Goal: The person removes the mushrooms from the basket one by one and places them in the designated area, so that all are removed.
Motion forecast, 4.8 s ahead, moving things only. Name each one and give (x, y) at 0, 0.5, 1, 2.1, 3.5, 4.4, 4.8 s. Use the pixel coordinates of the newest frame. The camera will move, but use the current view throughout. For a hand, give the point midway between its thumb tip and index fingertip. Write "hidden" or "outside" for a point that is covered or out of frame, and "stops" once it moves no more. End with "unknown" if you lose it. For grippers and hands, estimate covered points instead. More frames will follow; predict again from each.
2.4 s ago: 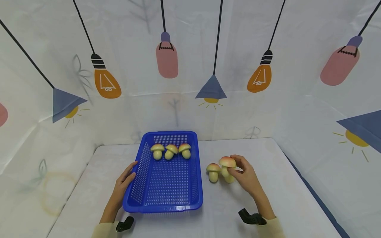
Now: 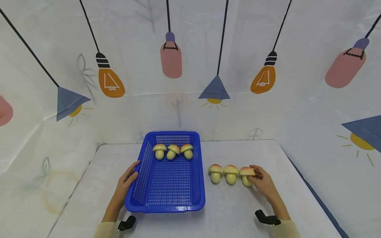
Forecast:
right hand: (251, 174) (251, 173) (252, 173) (248, 152) (185, 144) (171, 144) (171, 147)

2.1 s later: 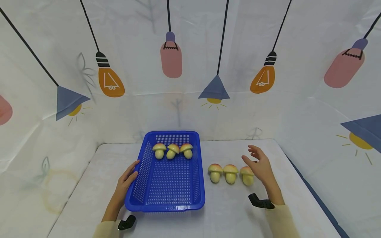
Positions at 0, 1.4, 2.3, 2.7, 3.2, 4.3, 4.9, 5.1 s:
yellow toy mushroom with red-topped cap: (172, 151) (172, 151) (172, 151) (171, 151) (171, 153) (169, 157) stops
right hand: (248, 152) (185, 143) (170, 144) (170, 147) (168, 149) (168, 156) stops

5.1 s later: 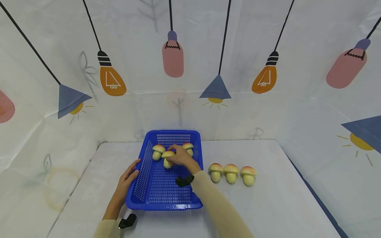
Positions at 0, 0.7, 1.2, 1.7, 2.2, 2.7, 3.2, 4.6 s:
yellow toy mushroom with red-topped cap: (168, 159) (171, 156) (179, 157) (201, 159) (216, 161) (235, 164) (252, 168) (265, 177)
right hand: (167, 156) (170, 153) (178, 154) (203, 156) (219, 161) (238, 163) (257, 167) (270, 176)

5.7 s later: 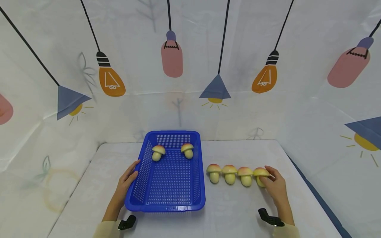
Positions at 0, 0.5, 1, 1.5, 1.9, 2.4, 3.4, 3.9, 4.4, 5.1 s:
yellow toy mushroom with red-topped cap: (188, 151) (188, 151) (188, 151) (188, 151) (188, 151) (188, 151) (188, 151) (188, 151) (188, 151) (175, 160)
right hand: (266, 174) (266, 173) (267, 167) (248, 151) (217, 146) (195, 149) (178, 147) (176, 146) (176, 149) (174, 159)

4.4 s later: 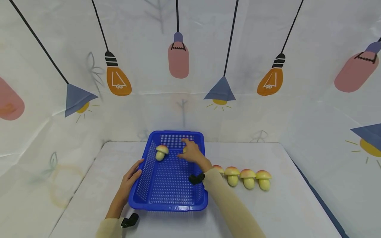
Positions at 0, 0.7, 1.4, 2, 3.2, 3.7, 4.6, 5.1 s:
yellow toy mushroom with red-topped cap: (186, 151) (178, 160) (177, 163) (170, 166) (158, 172) (157, 173) (161, 167) (171, 164)
right hand: (179, 149) (177, 159) (175, 163) (174, 163) (158, 169) (156, 170) (160, 165) (172, 161)

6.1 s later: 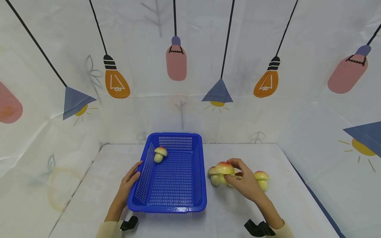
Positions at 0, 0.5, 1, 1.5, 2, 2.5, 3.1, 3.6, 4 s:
yellow toy mushroom with red-topped cap: (224, 172) (243, 177) (260, 176) (269, 174) (274, 173) (279, 177) (278, 180) stops
right hand: (227, 171) (247, 175) (265, 175) (274, 173) (279, 173) (285, 176) (284, 178) stops

